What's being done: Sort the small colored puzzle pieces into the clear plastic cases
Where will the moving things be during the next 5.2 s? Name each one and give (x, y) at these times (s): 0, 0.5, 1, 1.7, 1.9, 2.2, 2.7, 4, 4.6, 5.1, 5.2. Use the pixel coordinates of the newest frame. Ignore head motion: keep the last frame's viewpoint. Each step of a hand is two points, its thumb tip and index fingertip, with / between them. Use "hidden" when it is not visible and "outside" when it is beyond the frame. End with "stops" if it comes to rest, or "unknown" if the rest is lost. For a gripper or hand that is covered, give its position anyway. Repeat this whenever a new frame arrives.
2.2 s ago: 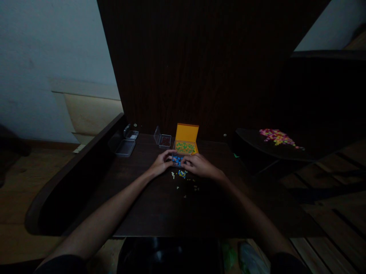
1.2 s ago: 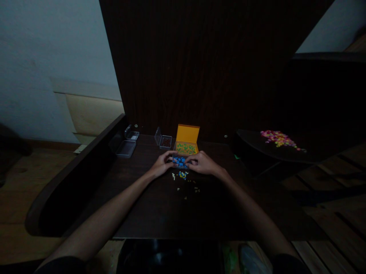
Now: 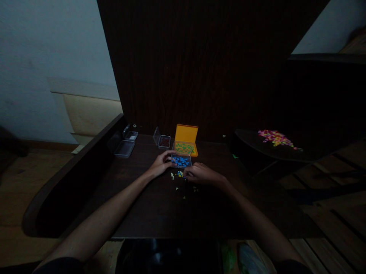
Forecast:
right hand: (187, 177)/(186, 179) (188, 159)/(188, 160) (190, 159)/(187, 160) (186, 173)/(185, 173) (185, 172)/(184, 171) (184, 172)/(183, 171) (182, 162)/(180, 161) (177, 161)/(175, 162) (180, 164)/(176, 163) (183, 177)/(179, 176) (183, 177)/(179, 175)

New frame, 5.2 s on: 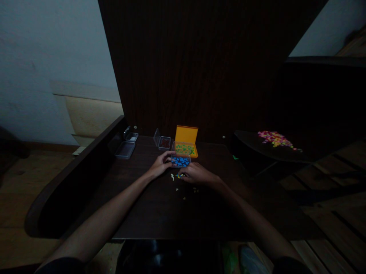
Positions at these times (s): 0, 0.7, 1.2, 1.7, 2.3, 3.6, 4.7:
right hand: (183, 179)/(179, 176) (182, 160)/(178, 158) (181, 163)/(179, 164) (184, 163)/(179, 162) (180, 175)/(177, 175) (177, 177)/(176, 175) (177, 167)/(175, 167)

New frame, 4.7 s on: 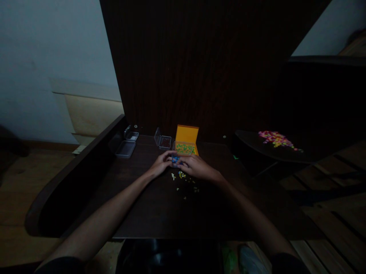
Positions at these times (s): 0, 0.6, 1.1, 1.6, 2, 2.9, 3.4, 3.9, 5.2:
clear plastic case with blue pieces: (178, 161) (177, 162) (181, 160) (181, 161) (181, 161) (179, 161) (176, 162) (181, 162) (186, 161)
left hand: (173, 165)/(177, 154) (174, 166)/(177, 154) (173, 165)/(176, 153) (173, 165)/(176, 153) (173, 165)/(177, 153) (172, 164)/(176, 154) (172, 165)/(177, 154) (173, 164)/(177, 154) (182, 171)/(175, 145)
right hand: (178, 166)/(176, 166) (177, 162)/(173, 162) (183, 174)/(181, 175) (180, 174)/(179, 175) (180, 175)/(179, 174) (178, 169)/(177, 169) (177, 163)/(176, 165) unknown

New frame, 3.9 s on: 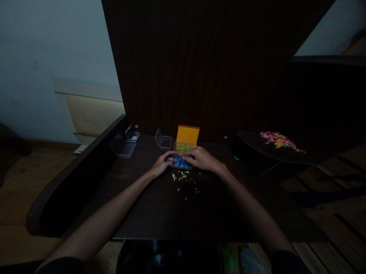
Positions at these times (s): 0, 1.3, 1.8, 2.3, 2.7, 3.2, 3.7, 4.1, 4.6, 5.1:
clear plastic case with blue pieces: (181, 162) (188, 162) (189, 162) (188, 162) (188, 163) (165, 159) (148, 147) (148, 142) (152, 140) (152, 139)
left hand: (173, 165)/(177, 154) (183, 171)/(176, 145) (183, 169)/(182, 154) (184, 169)/(182, 154) (183, 170)/(183, 154) (163, 167)/(158, 150) (149, 153)/(140, 143) (149, 147)/(140, 140) (152, 144)/(143, 139) (156, 147)/(141, 134)

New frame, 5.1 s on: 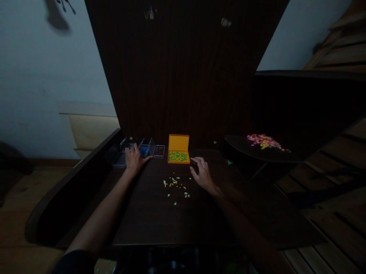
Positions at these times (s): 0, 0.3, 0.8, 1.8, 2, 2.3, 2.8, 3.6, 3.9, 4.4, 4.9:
clear hinged plastic case: (117, 158) (117, 158) (122, 161) (180, 166) (179, 167) (177, 168) (170, 162) (169, 165) (167, 166) (166, 164) (164, 162)
small white puzzle piece: (190, 179) (190, 179) (190, 179) hidden hidden hidden hidden (181, 165) hidden hidden hidden
left hand: (150, 156)/(135, 145) (139, 161)/(128, 156) (132, 168)/(130, 166) (173, 175)/(172, 163) (174, 176)/(164, 151) (174, 177)/(166, 153) (169, 173)/(160, 153) (171, 175)/(164, 157) (172, 176)/(166, 158) (170, 173)/(163, 157) (168, 171)/(160, 155)
right hand: (192, 167)/(190, 159) (192, 167)/(190, 160) (192, 166)/(189, 161) (183, 176)/(186, 159) (183, 177)/(185, 161) (183, 177)/(185, 158) (190, 178)/(189, 175) (181, 165)/(181, 166) (175, 166)/(173, 166) (180, 166)/(177, 167) (179, 178)/(178, 178)

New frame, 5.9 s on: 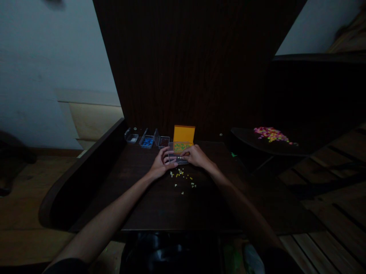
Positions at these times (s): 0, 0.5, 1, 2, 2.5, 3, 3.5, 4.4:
right hand: (183, 157)/(180, 158) (187, 166)/(185, 167) (185, 169)/(182, 170) (177, 159)/(173, 159) (178, 169)/(175, 169) (177, 168)/(177, 169) (181, 156)/(179, 156) (184, 169)/(178, 169)

